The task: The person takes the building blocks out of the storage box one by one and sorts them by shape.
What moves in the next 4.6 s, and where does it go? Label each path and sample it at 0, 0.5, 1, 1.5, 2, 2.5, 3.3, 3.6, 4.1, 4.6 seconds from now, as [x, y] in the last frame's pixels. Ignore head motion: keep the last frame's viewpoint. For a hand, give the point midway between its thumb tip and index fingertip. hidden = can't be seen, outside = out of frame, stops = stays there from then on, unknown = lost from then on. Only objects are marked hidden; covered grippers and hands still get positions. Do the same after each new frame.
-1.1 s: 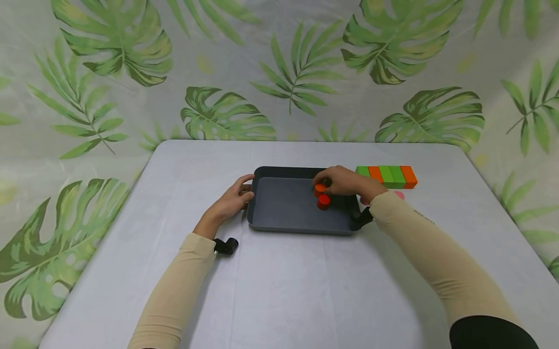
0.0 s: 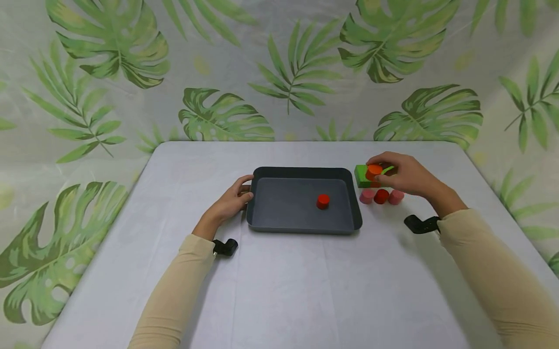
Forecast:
orange cylinder block: [374, 173] [407, 176] [417, 187] [411, 196] [406, 196] stops
right hand: [375, 171] [405, 174] [415, 185] [408, 195] [404, 195] [403, 196] [411, 186] [399, 176] [354, 182] [330, 195]

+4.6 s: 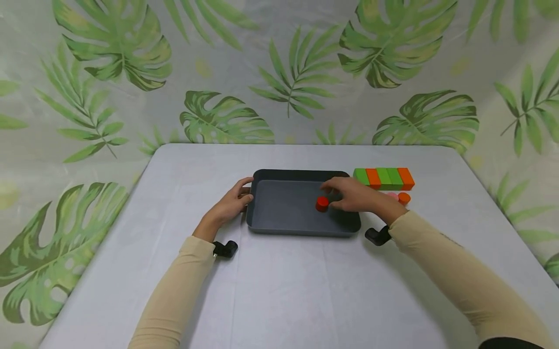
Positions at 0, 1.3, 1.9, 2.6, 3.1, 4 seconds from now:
red cylinder block: [322, 204] [325, 192] [404, 179] [424, 191] [418, 196] [416, 199]
right hand: [329, 197] [328, 193] [401, 179] [421, 189] [417, 193] [415, 197]

